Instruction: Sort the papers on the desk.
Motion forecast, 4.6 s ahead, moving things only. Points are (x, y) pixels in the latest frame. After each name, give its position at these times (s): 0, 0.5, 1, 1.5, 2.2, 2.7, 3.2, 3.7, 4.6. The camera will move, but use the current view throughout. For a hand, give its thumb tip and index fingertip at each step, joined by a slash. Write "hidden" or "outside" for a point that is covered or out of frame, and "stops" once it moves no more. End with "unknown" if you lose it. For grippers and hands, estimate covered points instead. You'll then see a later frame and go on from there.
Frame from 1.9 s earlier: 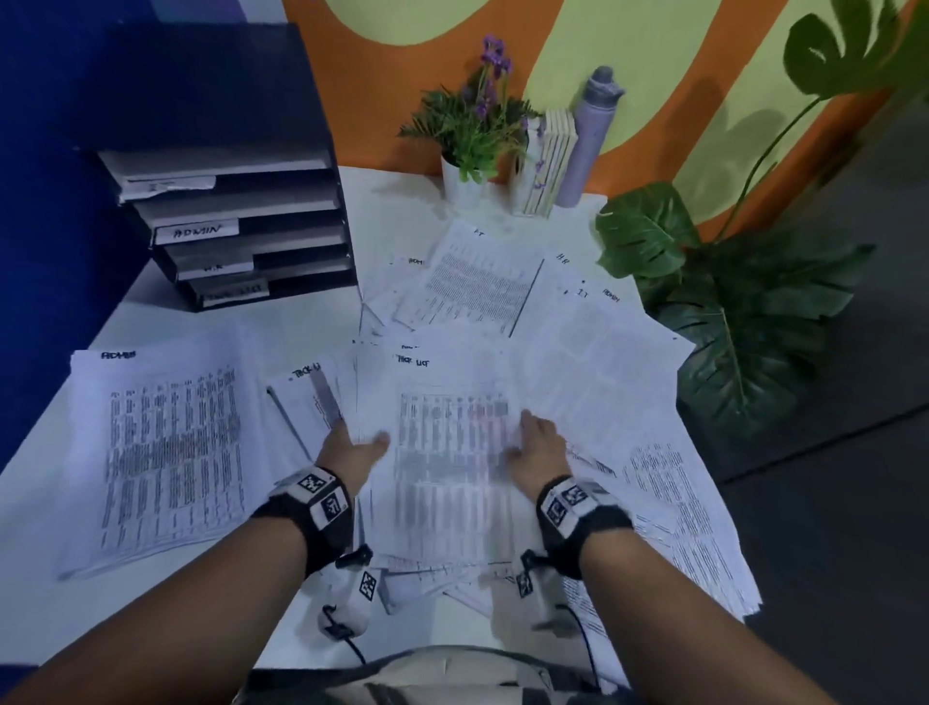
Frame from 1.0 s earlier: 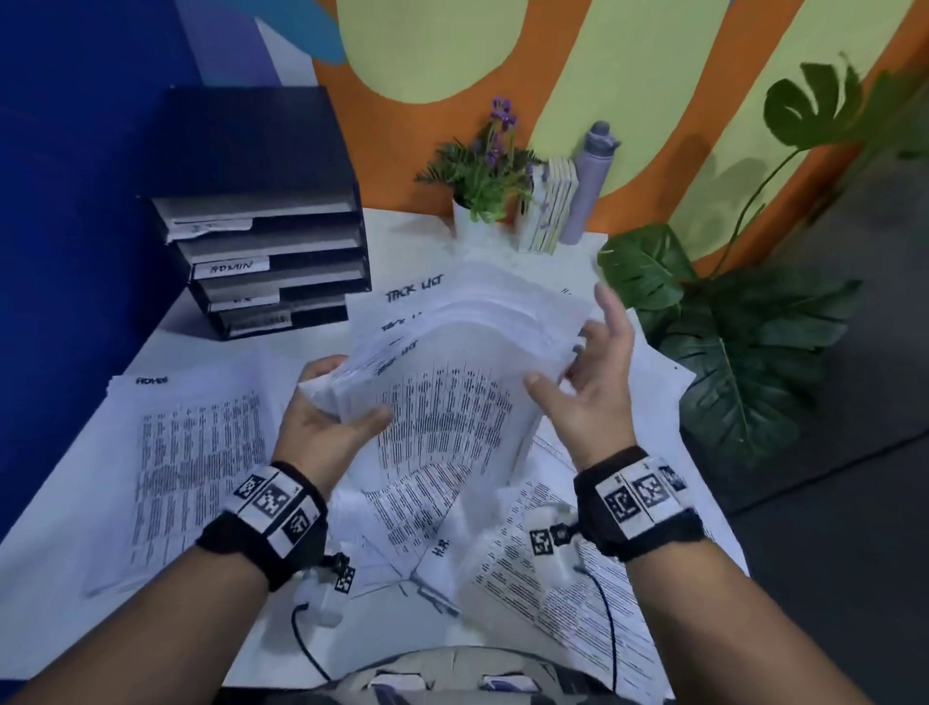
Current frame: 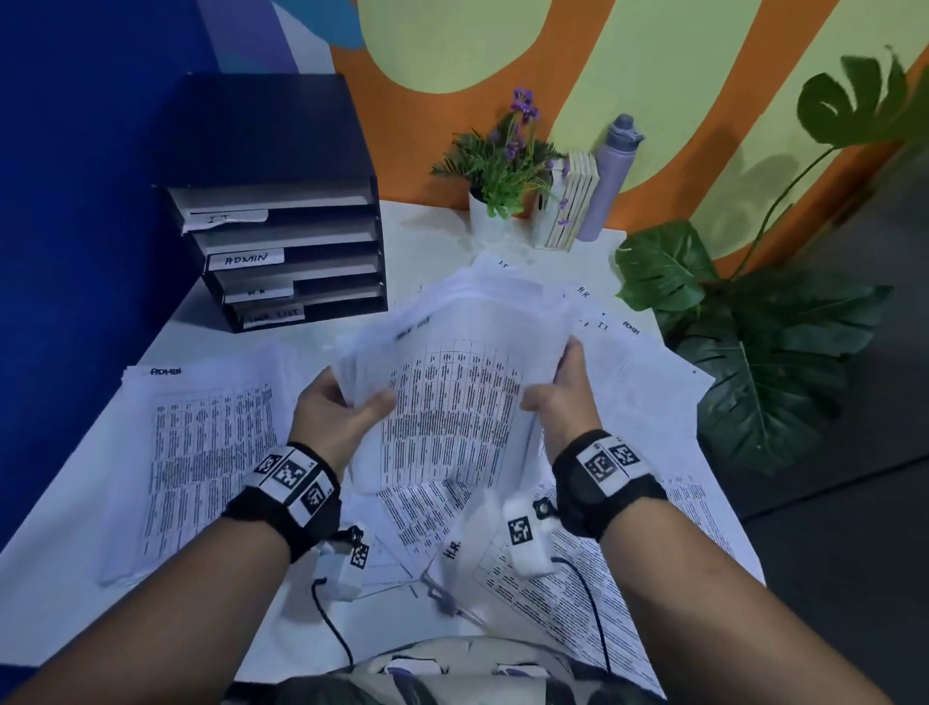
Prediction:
paper stack headed Task List: (450, 395) (425, 394) (303, 414) (153, 467) (205, 448) stops
loose bundle of Task List sheets: (414, 520) (414, 520) (414, 520) (414, 520) (414, 520) (425, 451) (408, 372) (359, 297) (403, 440)
faintly printed sheet headed IT: (639, 392) (639, 392) (639, 392) (639, 392) (639, 392) (622, 393) (625, 370) (550, 466) (518, 420)
left hand: (398, 383)/(377, 378) (385, 402)/(373, 399) (306, 464)/(279, 425) (146, 511)/(96, 472) (378, 464)/(329, 429) (390, 462)/(344, 435) (283, 382)/(286, 369) (255, 325)/(255, 324) (376, 421)/(343, 427)
right hand: (522, 401)/(541, 331) (485, 442)/(499, 411) (406, 422)/(414, 401) (415, 441)/(405, 426) (642, 477)/(651, 465) (629, 438)/(645, 449) (682, 432)/(675, 416) (636, 477)/(633, 461) (578, 406)/(572, 382)

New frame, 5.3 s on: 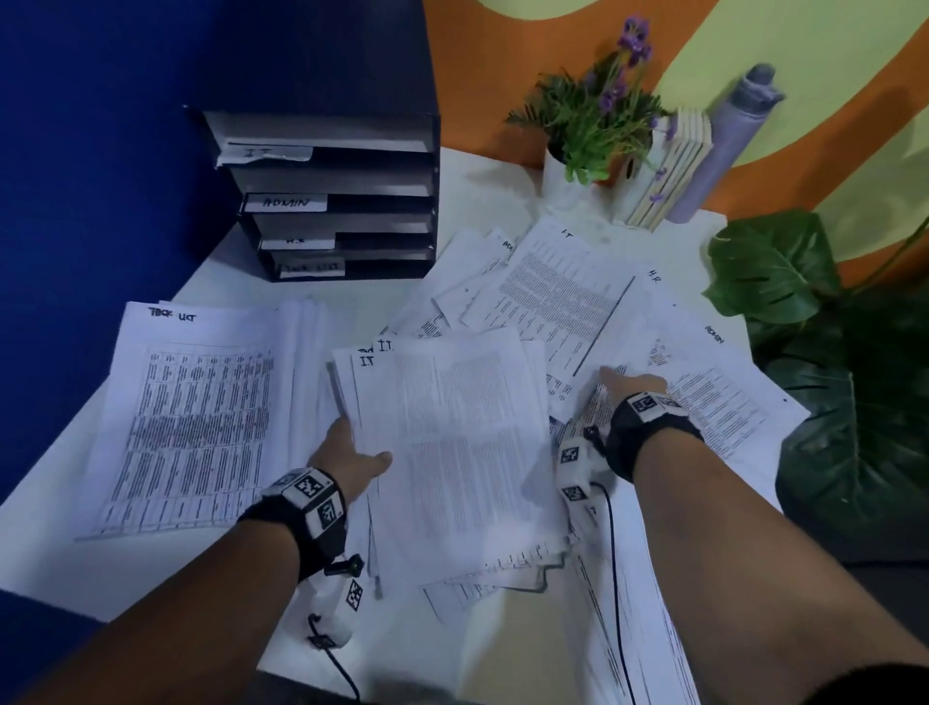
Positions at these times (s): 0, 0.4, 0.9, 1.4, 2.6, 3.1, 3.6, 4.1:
bundle of printed sheets headed IT: (552, 295) (540, 271) (634, 279) (489, 492) hidden hidden hidden hidden
paper stack headed Admin: hidden hidden hidden hidden (455, 464) (593, 451) (609, 508) (606, 508)
left hand: (393, 452)/(349, 420) (391, 453)/(347, 424) (393, 410)/(353, 413) (390, 446)/(357, 425) (406, 432)/(390, 387) (391, 351)/(381, 330) (398, 378)/(371, 348) (442, 363)/(424, 354)
right hand: (604, 382)/(618, 401) (582, 349)/(595, 353) (695, 329)/(695, 313) (606, 429)/(620, 428) (522, 456)/(549, 424) (682, 454)/(679, 438) (693, 526)/(707, 525) (691, 521)/(704, 525)

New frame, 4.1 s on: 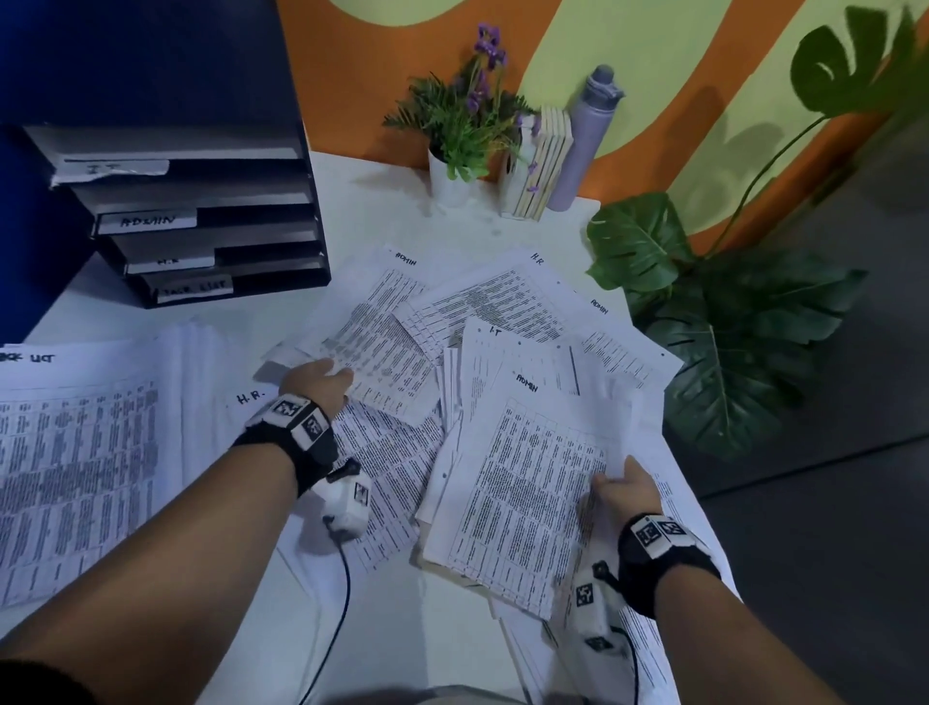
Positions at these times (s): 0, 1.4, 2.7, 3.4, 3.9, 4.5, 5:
paper stack headed Admin: (523, 480) (459, 481) (465, 442) hidden hidden hidden hidden
bundle of table sheets headed H.R.: (380, 472) (321, 318) (299, 427) (389, 415) (401, 452) (392, 450) (359, 343)
left hand: (345, 368)/(328, 362) (235, 380)/(232, 344) (292, 439)/(277, 365) (319, 406)/(286, 347) (328, 431)/(307, 416) (332, 425)/(299, 399) (318, 376)/(290, 343)
right hand: (595, 475)/(606, 477) (538, 429)/(544, 435) (522, 468)/(538, 446) (498, 462)/(497, 440) (477, 423)/(497, 414) (447, 424)/(479, 411) (464, 389)/(479, 334)

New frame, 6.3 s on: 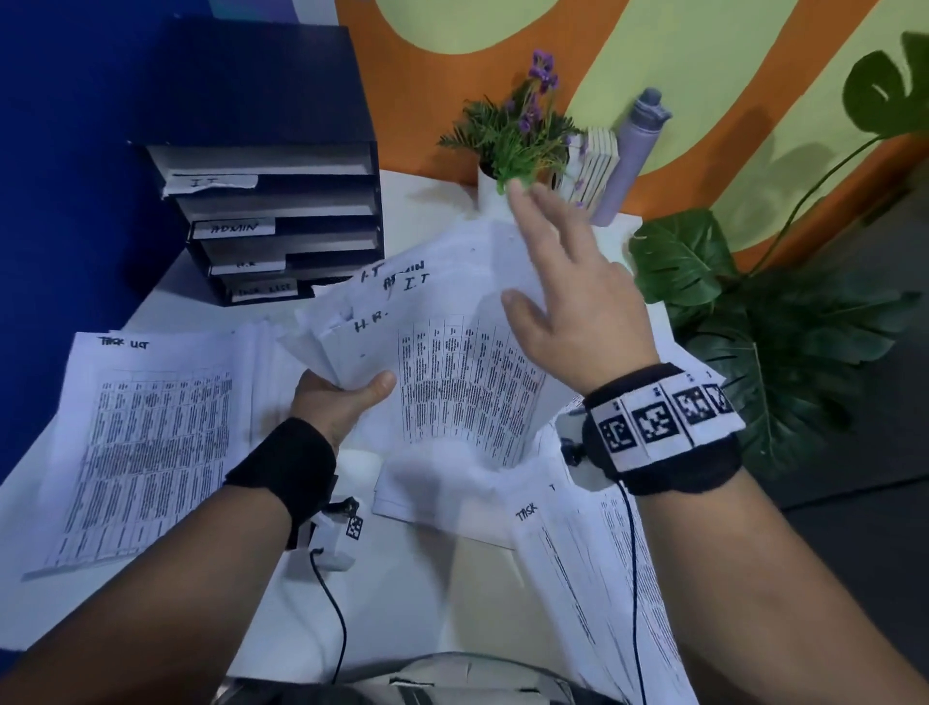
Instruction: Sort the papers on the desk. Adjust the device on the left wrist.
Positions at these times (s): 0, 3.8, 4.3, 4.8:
bundle of table sheets headed H.R.: (443, 356) (139, 416) stops
right hand: (513, 290)/(519, 190) (290, 519)/(288, 487) (316, 568)/(291, 538) (401, 546)/(388, 549)

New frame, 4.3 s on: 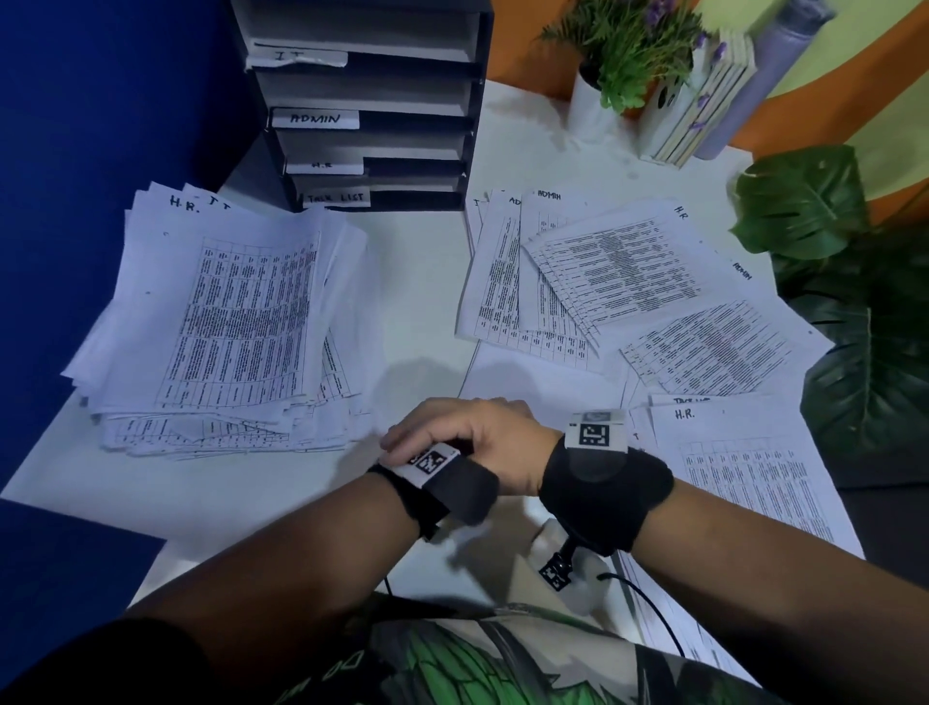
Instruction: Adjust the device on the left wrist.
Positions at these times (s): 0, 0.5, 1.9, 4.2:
right hand: (418, 488)/(392, 456) (495, 477)/(481, 478) (469, 476)/(458, 439) (484, 401)/(483, 402)

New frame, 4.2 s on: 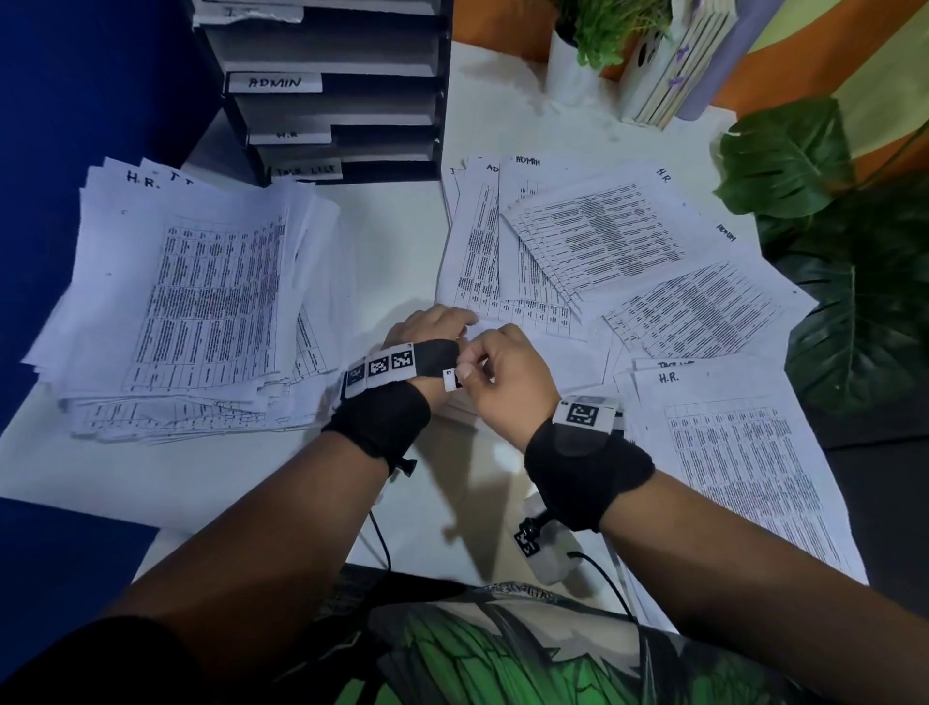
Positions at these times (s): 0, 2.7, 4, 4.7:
left hand: (459, 343)/(466, 315) (512, 326)/(518, 309) (357, 320)/(383, 303) (385, 338)/(380, 309)
right hand: (462, 370)/(461, 370) (467, 479)/(458, 462) (441, 339)/(428, 302) (410, 350)/(413, 337)

